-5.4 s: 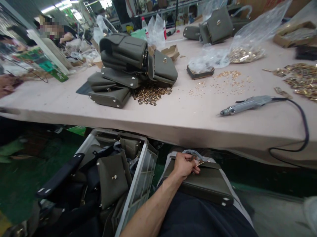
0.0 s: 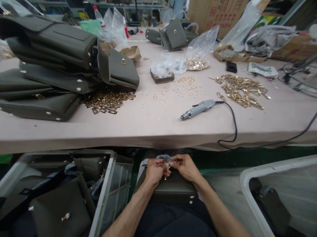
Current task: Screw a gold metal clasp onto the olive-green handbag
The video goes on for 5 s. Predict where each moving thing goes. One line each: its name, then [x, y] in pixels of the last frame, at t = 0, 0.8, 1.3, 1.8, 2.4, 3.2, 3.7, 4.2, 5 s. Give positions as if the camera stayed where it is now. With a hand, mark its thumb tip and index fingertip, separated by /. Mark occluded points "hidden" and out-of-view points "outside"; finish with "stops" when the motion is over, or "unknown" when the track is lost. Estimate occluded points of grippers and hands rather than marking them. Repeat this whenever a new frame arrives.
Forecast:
gold metal clasp: [168, 165] [165, 160] [164, 160] [164, 160] [164, 160] [164, 161] [166, 162] [169, 161] [170, 163]
right hand: [170, 163]/[170, 162] [168, 156]/[167, 155] [166, 156]/[165, 156] [167, 156]/[165, 155] [168, 157]/[165, 155] [167, 158]/[166, 158] [171, 162]/[164, 156] [172, 163]/[167, 158] [174, 163]/[170, 159]

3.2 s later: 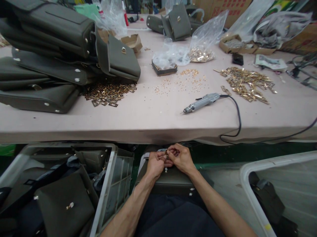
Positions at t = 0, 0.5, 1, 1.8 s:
olive-green handbag: [170, 180] [173, 179] [175, 178] [177, 179]
right hand: [169, 152]/[168, 151] [173, 155]/[166, 150] [175, 156]/[169, 151] [177, 156]/[172, 152]

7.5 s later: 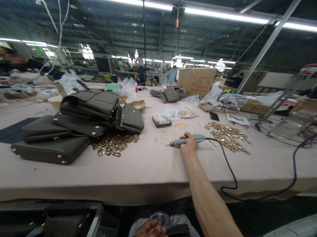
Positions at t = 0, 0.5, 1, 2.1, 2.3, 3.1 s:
gray electric screwdriver: [188, 140] [188, 141] [192, 144] [186, 206] [185, 206] [176, 207]
right hand: [186, 133]/[190, 136] [186, 133]/[190, 136] [191, 135]/[195, 138] [174, 198]/[179, 197] [172, 198]/[177, 197] [159, 211]/[163, 209]

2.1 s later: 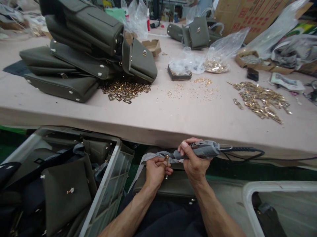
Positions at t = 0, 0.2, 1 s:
gray electric screwdriver: [196, 151] [194, 151] [184, 149]
right hand: [184, 143]/[189, 143] [182, 143]/[187, 143] [167, 150]/[171, 149]

